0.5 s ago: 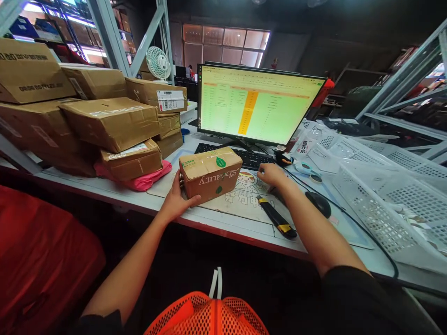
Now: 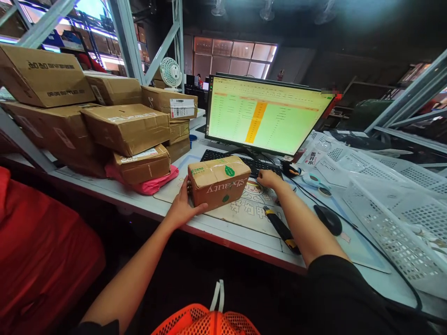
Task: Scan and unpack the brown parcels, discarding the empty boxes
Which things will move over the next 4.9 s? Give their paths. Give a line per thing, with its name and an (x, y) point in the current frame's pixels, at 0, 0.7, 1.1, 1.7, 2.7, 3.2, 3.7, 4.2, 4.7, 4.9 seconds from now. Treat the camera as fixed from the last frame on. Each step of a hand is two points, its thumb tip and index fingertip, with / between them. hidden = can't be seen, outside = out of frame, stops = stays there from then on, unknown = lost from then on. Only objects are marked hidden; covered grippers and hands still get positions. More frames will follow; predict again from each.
brown cardboard parcel with green leaf logos: (219, 181) (209, 176) (223, 191) (210, 180) (232, 201) (235, 204) (233, 206) (234, 207) (225, 204) (228, 203)
black and yellow utility knife: (281, 229) (277, 219) (261, 213) (292, 227) (296, 233) (301, 185) (213, 174) (213, 178) (276, 211) (267, 221)
left hand: (207, 205)/(187, 174) (200, 198)/(188, 167) (210, 210)/(226, 180) (202, 206)/(186, 169) (209, 219)/(202, 187) (210, 221)/(203, 183) (207, 220)/(206, 180) (207, 221)/(205, 179) (213, 209)/(204, 170) (231, 208)/(228, 186)
right hand: (259, 179)/(259, 179) (274, 221)/(272, 213) (258, 206)/(249, 190) (278, 216)/(274, 202) (275, 204)/(279, 222) (277, 184)/(276, 178) (218, 179)/(213, 179) (224, 182)/(219, 181) (272, 211)/(269, 206) (261, 210)/(259, 206)

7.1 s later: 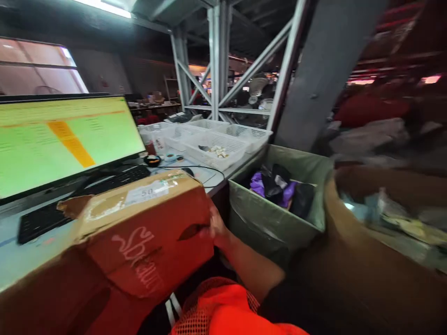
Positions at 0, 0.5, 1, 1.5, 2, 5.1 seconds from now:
brown cardboard parcel with green leaf logos: (140, 237) (417, 54) hidden hidden hidden hidden
gray handheld barcode scanner: (166, 184) (166, 184) (166, 184) (160, 179) (135, 198) (169, 184)
white product box: hidden hidden hidden (50, 240) (59, 235) hidden
right hand: (201, 231)/(191, 190) (360, 100)/(403, 78) (197, 158)/(196, 156) (159, 187)/(165, 181) (130, 214)/(139, 201) (186, 172)/(184, 166)

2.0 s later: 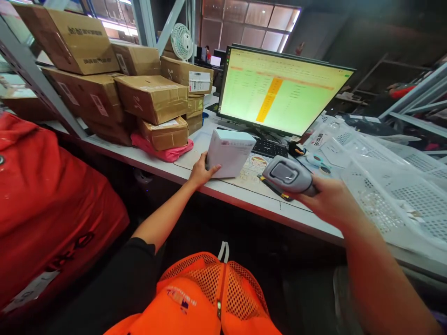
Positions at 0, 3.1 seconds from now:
right hand: (285, 187)/(291, 183) (322, 190)/(323, 182)

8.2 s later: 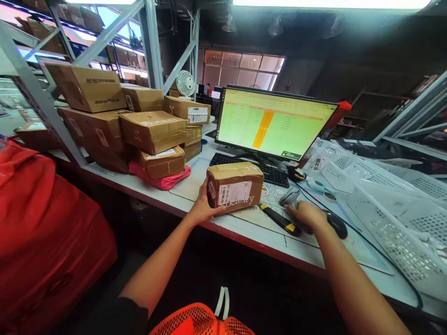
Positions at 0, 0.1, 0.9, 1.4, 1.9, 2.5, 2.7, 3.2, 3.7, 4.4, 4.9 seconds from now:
brown cardboard parcel with white shipping label: (235, 187) (234, 185) (234, 186) (235, 186) (227, 187) (229, 180) (235, 188) (240, 190) (231, 195) (235, 194) (235, 209)
black and yellow utility knife: (280, 220) (280, 220) (280, 220) (280, 220) (280, 220) (279, 217) (292, 242) (273, 229) (303, 228) (300, 241) (219, 175)
gray handheld barcode scanner: (293, 202) (295, 204) (298, 207) (301, 210) stops
right hand: (286, 204)/(297, 206) (283, 192)/(292, 192) (262, 177)/(262, 177) (262, 202)/(262, 197) (258, 182)/(261, 182) (270, 212)/(266, 205) (276, 208)/(265, 199) (266, 219)/(259, 213) (281, 195)/(284, 201) (273, 212)/(277, 220) (221, 175)/(220, 176)

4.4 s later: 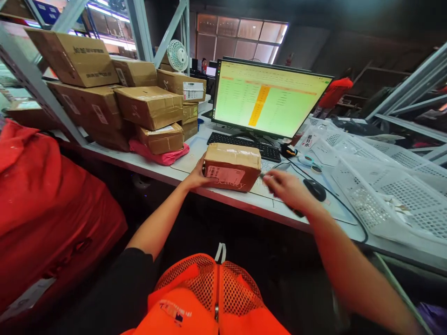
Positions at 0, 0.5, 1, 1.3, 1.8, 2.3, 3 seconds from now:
brown cardboard parcel with white shipping label: (232, 167) (232, 180) (234, 175) (237, 179) (236, 177) (234, 179) (238, 178)
black and yellow utility knife: (283, 195) (217, 148) (258, 186) (276, 202) (285, 186) hidden hidden
left hand: (217, 181)/(211, 156) (216, 185)/(217, 164) (216, 182)/(216, 157) (235, 175)/(234, 154) (238, 171)/(232, 164) stops
right hand: (263, 178)/(266, 185) (219, 149)/(217, 151) unknown

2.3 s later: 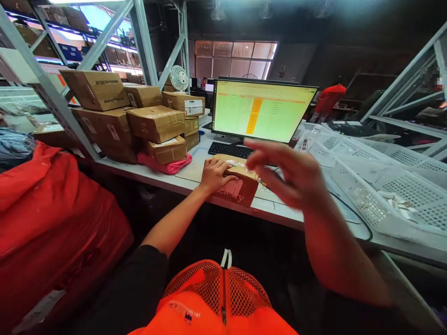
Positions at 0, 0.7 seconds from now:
right hand: (255, 167)/(238, 155) (233, 155)/(234, 156)

